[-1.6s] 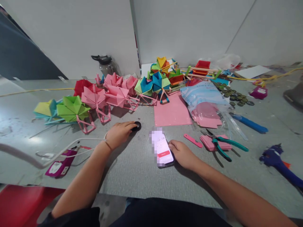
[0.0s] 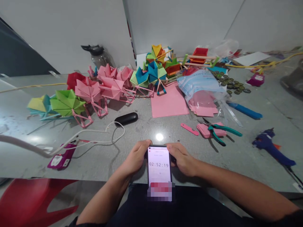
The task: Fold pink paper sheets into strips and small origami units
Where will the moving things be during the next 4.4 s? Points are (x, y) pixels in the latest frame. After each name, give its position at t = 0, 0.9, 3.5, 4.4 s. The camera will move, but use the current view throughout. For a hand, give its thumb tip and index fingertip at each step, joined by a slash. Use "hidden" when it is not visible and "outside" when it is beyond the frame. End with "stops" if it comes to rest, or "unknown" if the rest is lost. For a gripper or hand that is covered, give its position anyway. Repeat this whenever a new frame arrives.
smartphone with lit screen: (159, 173) (161, 174) (136, 133) (136, 134)
right hand: (164, 144)/(169, 162) (162, 143)/(170, 160) (145, 153)/(139, 138) (144, 155)/(139, 147)

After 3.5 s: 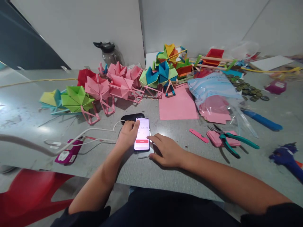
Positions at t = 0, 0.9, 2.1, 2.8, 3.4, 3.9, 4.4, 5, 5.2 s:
large pink paper sheet: (178, 105) (178, 105) (178, 105) (178, 105) (178, 105) (179, 104) (180, 103) (232, 214) (214, 184)
right hand: (150, 155)/(146, 139) (149, 157)/(145, 149) (177, 126)/(179, 125) (175, 122)/(179, 113) (177, 125)/(180, 114) (176, 125)/(177, 113) (178, 124)/(177, 113) (256, 207)/(242, 202) (250, 183)/(244, 178)

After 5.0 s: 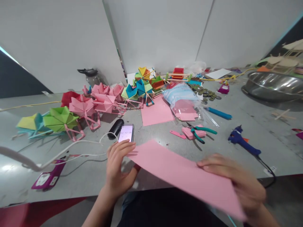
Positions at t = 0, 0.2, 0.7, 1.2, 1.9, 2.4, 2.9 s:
white cable: (84, 151) (84, 151) (84, 151) (84, 151) (79, 181) (83, 169) (88, 158)
large pink paper sheet: (182, 173) (180, 163) (166, 169) (166, 174) (166, 166) stops
left hand: (137, 159)/(135, 150) (136, 154)/(132, 145) (134, 162)/(133, 161) (122, 161)/(125, 160) (89, 177)/(82, 191) unknown
right hand: (209, 173)/(200, 171) (211, 160)/(209, 158) (197, 164)/(195, 160) (198, 168)/(196, 166) (202, 167)/(198, 166) unknown

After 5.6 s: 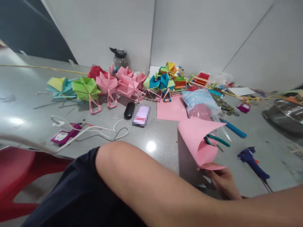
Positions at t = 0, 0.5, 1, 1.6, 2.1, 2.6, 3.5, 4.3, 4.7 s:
large pink paper sheet: hidden (181, 163) (176, 156) (178, 134) (175, 123) (171, 127) (156, 149) (147, 157) (147, 156)

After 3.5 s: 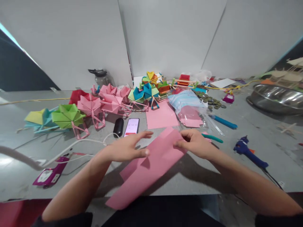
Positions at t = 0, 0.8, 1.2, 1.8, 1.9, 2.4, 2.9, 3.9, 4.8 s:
large pink paper sheet: (149, 167) (144, 176) (144, 175) (145, 174) (145, 174) (144, 171) (142, 167) (142, 165) (138, 173)
left hand: (150, 151)/(152, 136) (156, 155)/(156, 158) (158, 155)/(155, 158) (158, 156)/(155, 160) (157, 156)/(155, 160) (156, 149)/(150, 155) (153, 145)/(149, 151) (151, 143)/(150, 146) (153, 144)/(147, 151)
right hand: (172, 144)/(175, 146) (163, 144)/(165, 146) (163, 143)/(169, 148) (164, 140)/(167, 148) (164, 141)/(167, 148) (165, 141)/(168, 147) (166, 141)/(169, 145) (166, 138)/(168, 139) (163, 142)/(167, 149)

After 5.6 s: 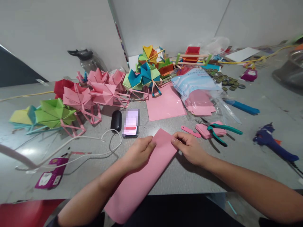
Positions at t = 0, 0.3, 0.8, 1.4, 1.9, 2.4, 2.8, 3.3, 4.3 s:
large pink paper sheet: (142, 175) (140, 175) (138, 174) (140, 175) (140, 174) (147, 162) (147, 162) (147, 163) (154, 155)
right hand: (169, 140)/(172, 147) (169, 138)/(173, 145) (171, 137)/(176, 143) (170, 136)/(174, 142) (168, 134)/(175, 141) (174, 127)/(180, 134) (174, 127)/(180, 137) (176, 125)/(180, 140) (177, 124)/(180, 138)

